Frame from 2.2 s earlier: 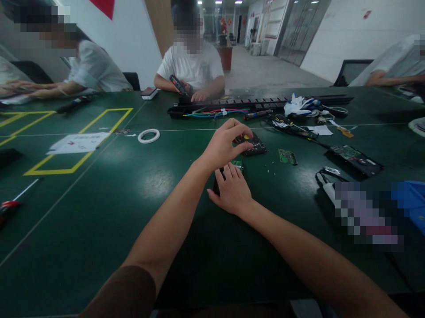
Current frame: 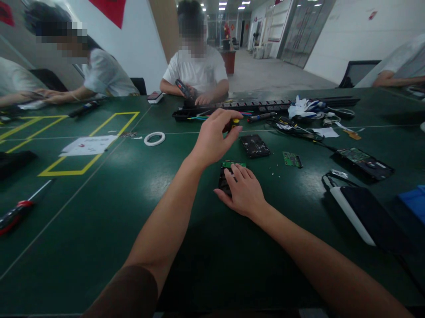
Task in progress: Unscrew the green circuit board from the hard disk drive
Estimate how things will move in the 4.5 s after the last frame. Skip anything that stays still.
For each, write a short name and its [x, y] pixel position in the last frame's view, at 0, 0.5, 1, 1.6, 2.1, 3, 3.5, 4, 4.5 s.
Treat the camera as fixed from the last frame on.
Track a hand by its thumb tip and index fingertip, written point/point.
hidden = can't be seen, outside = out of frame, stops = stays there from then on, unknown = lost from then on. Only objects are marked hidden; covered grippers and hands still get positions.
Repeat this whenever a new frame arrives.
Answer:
black and yellow screwdriver: [231, 125] hidden hidden [235, 156] [239, 159] [226, 161] stops
left hand: [236, 129]/[242, 120] [193, 163]/[194, 160] [194, 162]/[195, 163] [240, 155]/[240, 159] [247, 160]/[249, 164] [233, 163]/[229, 159] stops

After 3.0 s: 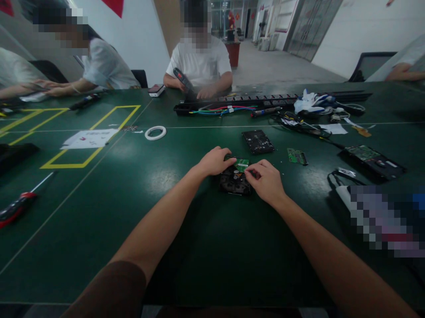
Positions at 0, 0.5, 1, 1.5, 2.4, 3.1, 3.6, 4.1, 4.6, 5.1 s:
black and yellow screwdriver: [228, 157] [230, 159] [229, 158] [230, 158] [252, 153] [274, 155] [275, 155] [274, 153] [275, 154] [270, 155]
left hand: [236, 160]/[232, 156] [237, 161]/[232, 157] [237, 161]/[232, 157] [237, 161]/[232, 157] [268, 155]/[274, 150] [234, 155]/[232, 156] [238, 161]/[235, 158] [236, 162]/[231, 159] stops
right hand: [249, 172]/[247, 171] [247, 172]/[245, 172] [247, 172]/[245, 172] [247, 173]/[245, 174] [248, 171]/[251, 168] [262, 163]/[268, 152] [264, 162]/[272, 151] [265, 163]/[287, 141] [263, 164]/[287, 143] [260, 167]/[281, 144]

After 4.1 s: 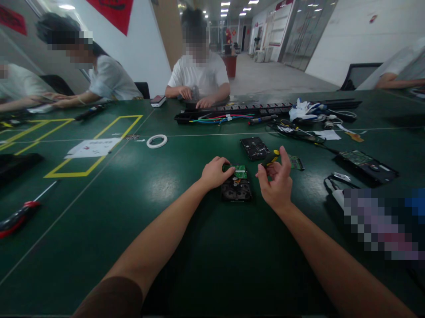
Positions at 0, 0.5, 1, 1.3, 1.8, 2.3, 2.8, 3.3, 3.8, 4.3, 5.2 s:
black and yellow screwdriver: [269, 159] [270, 160] [265, 161] [262, 162] [262, 163] [262, 161] [262, 161] [262, 160] [257, 157] [260, 157] [262, 158]
right hand: [261, 168]/[281, 147] [259, 170]/[280, 149] [257, 172]/[275, 151] [255, 173]/[272, 152] [253, 174]/[271, 153] [254, 173]/[271, 152] [253, 173]/[270, 152] [256, 170]/[266, 150] [256, 164]/[261, 145] [257, 165]/[265, 147] [257, 167]/[268, 148]

